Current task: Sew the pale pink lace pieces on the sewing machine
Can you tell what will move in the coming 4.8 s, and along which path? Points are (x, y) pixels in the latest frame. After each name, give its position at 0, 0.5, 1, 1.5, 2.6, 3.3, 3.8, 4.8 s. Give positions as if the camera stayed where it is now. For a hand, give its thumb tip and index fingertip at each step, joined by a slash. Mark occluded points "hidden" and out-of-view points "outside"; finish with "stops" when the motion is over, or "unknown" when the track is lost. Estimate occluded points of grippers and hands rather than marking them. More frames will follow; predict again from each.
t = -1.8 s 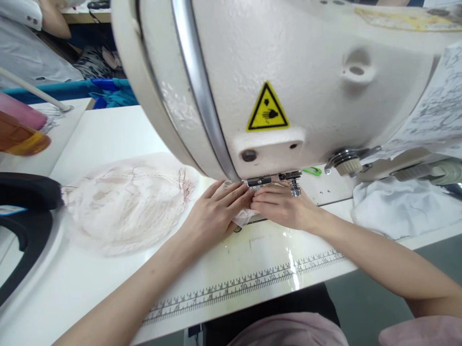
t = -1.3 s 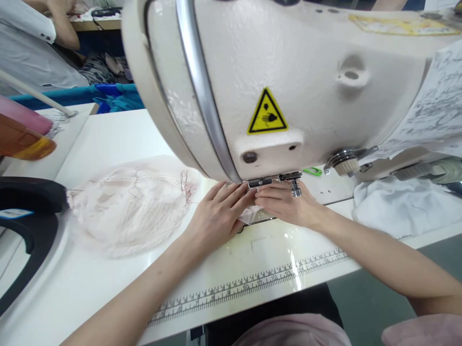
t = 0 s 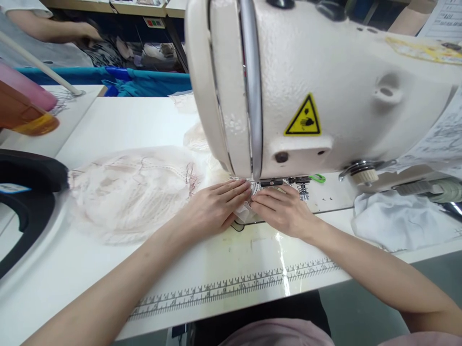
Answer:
pale pink lace piece: (242, 207) (240, 195) (237, 191) (239, 190) (234, 186) (239, 193) (242, 196) (244, 202)
left hand: (240, 205)/(254, 194) (246, 209)/(252, 190) (250, 209)/(255, 191) (251, 207)/(255, 189) (241, 205)/(251, 198) (250, 213)/(240, 218) (250, 217)/(257, 198) (249, 216)/(256, 191)
right hand: (263, 202)/(254, 206) (267, 200)/(258, 204) (268, 200)/(261, 200) (272, 192)/(266, 196) (265, 201)/(257, 207) (253, 219)/(253, 223) (257, 217)/(254, 222) (263, 211)/(256, 218)

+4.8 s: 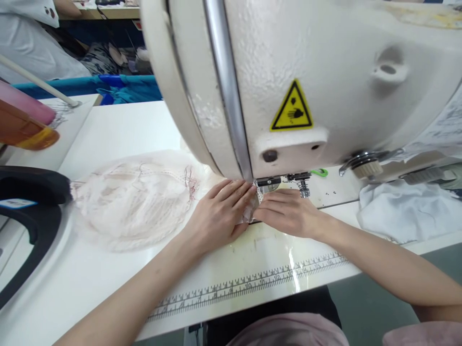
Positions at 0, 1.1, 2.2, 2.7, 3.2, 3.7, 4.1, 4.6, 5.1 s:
pale pink lace piece: (245, 202) (233, 186) (226, 180) (224, 177) (223, 174) (222, 175) (217, 174) (217, 173) (220, 169)
left hand: (251, 216)/(257, 189) (251, 215)/(262, 201) (243, 202)/(250, 192) (248, 204)/(257, 188) (248, 202)/(255, 186) stops
right hand: (264, 210)/(258, 217) (270, 198)/(266, 204) (266, 197)/(257, 199) (266, 188)/(255, 192) (267, 184)/(259, 185) (263, 197)/(261, 190) (264, 197)/(261, 190) (263, 197)/(261, 186) (275, 188)/(270, 186)

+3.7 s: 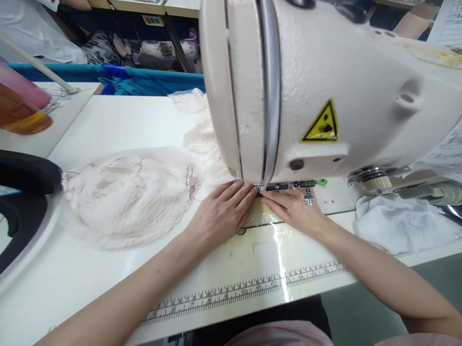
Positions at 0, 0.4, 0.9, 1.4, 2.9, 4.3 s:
pale pink lace piece: (130, 197) (130, 197) (130, 197) (130, 197) (3, 233) (248, 238)
right hand: (265, 202)/(263, 194) (265, 201)/(262, 194) (264, 201)/(263, 190) (277, 193)/(272, 190) (278, 191)/(276, 193) (276, 197)/(261, 190)

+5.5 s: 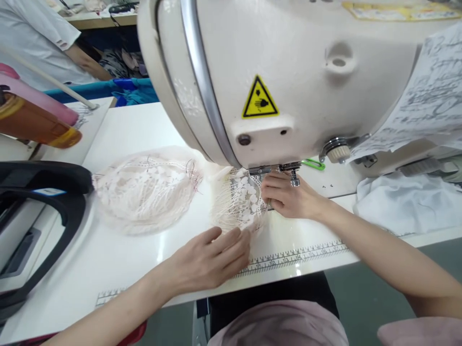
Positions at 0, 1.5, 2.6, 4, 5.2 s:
pale pink lace piece: (240, 204) (241, 197) (244, 194) (242, 194) (234, 184)
left hand: (245, 251)/(250, 247) (256, 217)/(257, 199) (254, 211)/(258, 200) (242, 202)/(255, 184) (246, 200)/(255, 192)
right hand: (276, 192)/(269, 203) (263, 204)/(257, 203) (265, 194)/(259, 194) (263, 191)/(255, 194) (268, 185)/(261, 188)

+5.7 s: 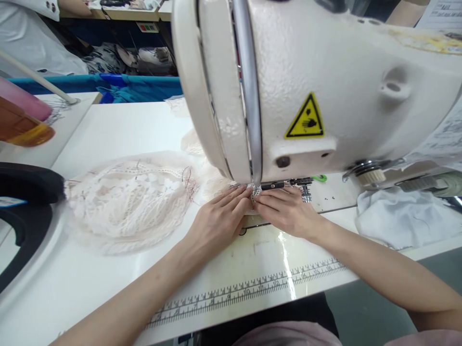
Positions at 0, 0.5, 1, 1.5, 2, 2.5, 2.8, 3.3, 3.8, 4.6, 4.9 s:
pale pink lace piece: (232, 192) (228, 189) (226, 188) (224, 186) (227, 188) (225, 184) (230, 187) (225, 184) (220, 181) (219, 179) (219, 176)
left hand: (243, 208)/(250, 205) (245, 208)/(253, 193) (250, 209)/(256, 193) (253, 209)/(260, 192) (253, 213)/(261, 203) (245, 209)/(253, 200) (244, 209)/(252, 201) (248, 212)/(263, 196) (249, 210)/(257, 194) stops
right hand: (267, 203)/(258, 207) (268, 202)/(260, 208) (273, 198)/(262, 204) (278, 193)/(268, 194) (276, 194)/(267, 195) (266, 202)/(256, 203) (263, 204)/(256, 205) (267, 202)/(258, 210) (266, 201)/(254, 206) (270, 194)/(263, 201) (270, 189)/(263, 195)

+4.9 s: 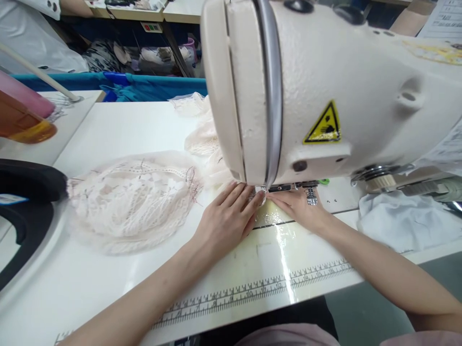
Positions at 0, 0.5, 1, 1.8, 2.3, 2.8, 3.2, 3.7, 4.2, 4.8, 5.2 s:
pale pink lace piece: (225, 177) (228, 179) (222, 178) (219, 177) (217, 159) (218, 168) (218, 168) hidden hidden hidden hidden
pale pink lace piece: (133, 202) (133, 202) (133, 202) (133, 202) (133, 202) (136, 200) (256, 242) (257, 246) (256, 232) stops
left hand: (256, 211)/(263, 193) (253, 211)/(265, 196) (254, 210)/(260, 194) (255, 208)/(259, 189) (249, 178)/(248, 178) (169, 194)/(171, 190) (261, 246)/(269, 238) (268, 232)/(270, 219) (263, 213)/(267, 193) (262, 212)/(265, 193) (262, 212)/(269, 194)
right hand: (274, 191)/(267, 196) (271, 199)/(265, 195) (265, 208)/(261, 195) (266, 203)/(265, 194) (274, 196)/(274, 193) unknown

